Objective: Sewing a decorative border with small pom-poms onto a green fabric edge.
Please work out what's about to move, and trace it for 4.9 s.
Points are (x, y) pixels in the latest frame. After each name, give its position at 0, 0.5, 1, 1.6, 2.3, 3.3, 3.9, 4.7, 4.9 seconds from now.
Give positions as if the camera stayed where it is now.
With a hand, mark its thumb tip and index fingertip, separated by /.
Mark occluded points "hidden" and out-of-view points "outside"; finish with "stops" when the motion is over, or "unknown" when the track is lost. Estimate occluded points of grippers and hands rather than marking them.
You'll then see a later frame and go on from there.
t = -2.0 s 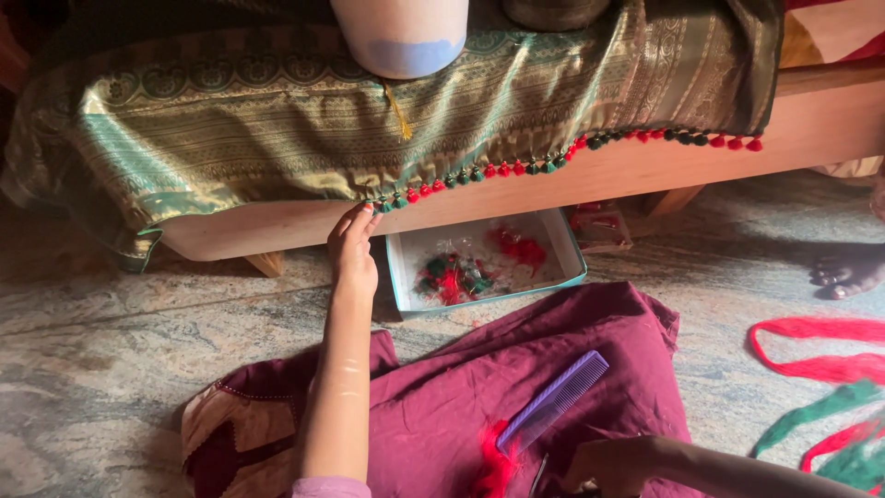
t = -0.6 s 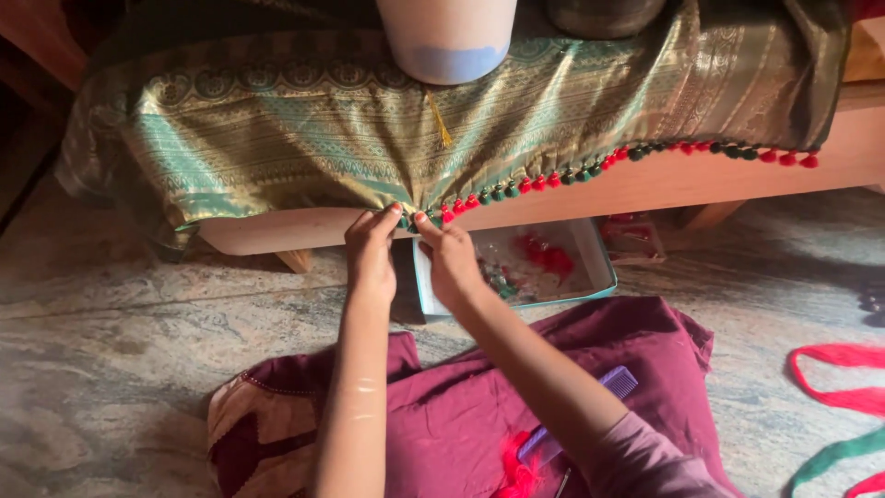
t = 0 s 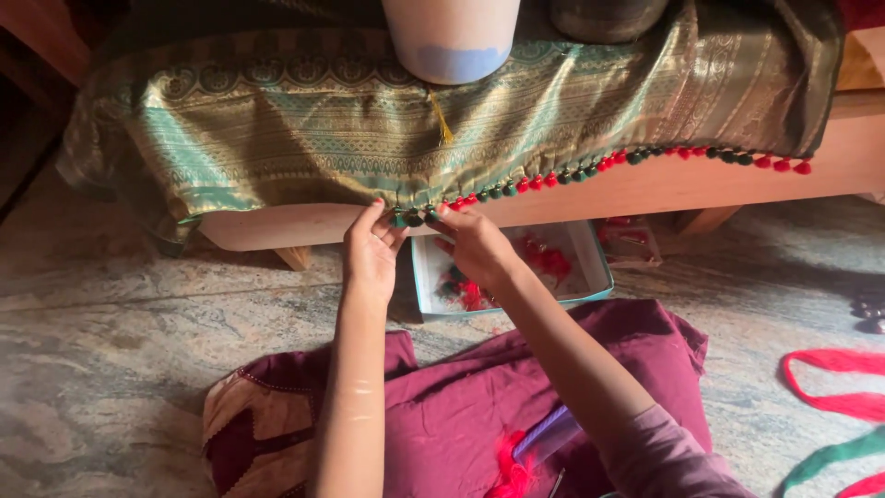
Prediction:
large black-handled scissors: hidden (619, 495) (596, 399) (566, 277) (539, 236) (544, 241) (545, 235) (549, 241) (541, 238)
left hand: (377, 205)/(382, 204) (377, 201)/(388, 200) (381, 191)/(386, 191) (396, 209)/(396, 212) (399, 216)/(395, 214) (403, 218)/(403, 217) stops
right hand: (445, 206)/(438, 208) (488, 374)/(488, 371) unknown

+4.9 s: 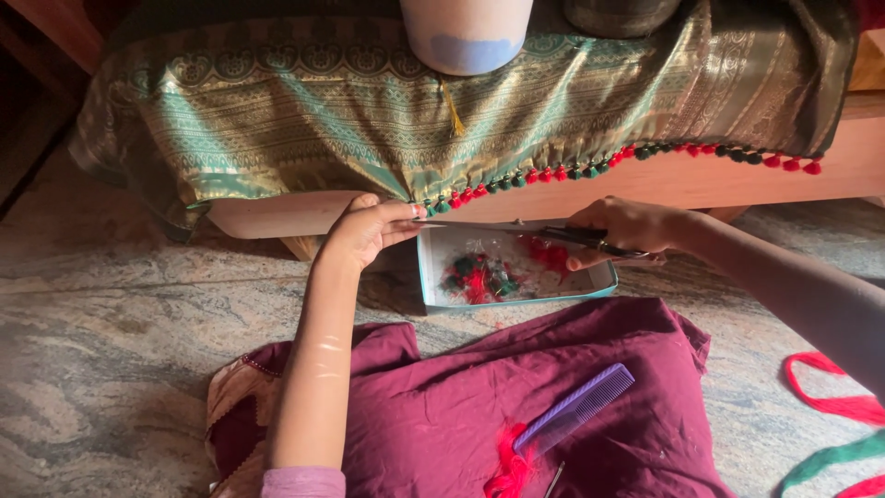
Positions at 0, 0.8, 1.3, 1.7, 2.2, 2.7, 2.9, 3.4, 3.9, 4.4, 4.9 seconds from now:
large black-handled scissors: (548, 232) (540, 228) (545, 235) (540, 229) (548, 241) (538, 226) (550, 237) (572, 360) (571, 479) stops
left hand: (412, 208)/(412, 209) (411, 208)/(412, 208) (411, 207)/(409, 209) (413, 209)/(411, 210) (412, 210)/(408, 212) (411, 210)/(404, 211) (408, 204)/(408, 209) (410, 212)/(410, 215) (385, 210)/(390, 208) (404, 214)/(403, 209) (409, 211)/(405, 208)
right hand: (570, 267)/(582, 256) (562, 265)/(573, 250) (571, 272)/(586, 259) (562, 265)/(564, 249) (572, 277)/(590, 260) (562, 266)/(572, 244) (570, 273)/(570, 248) (592, 399)/(575, 370) (605, 495)/(572, 495) (612, 497)/(588, 496) (610, 497)/outside

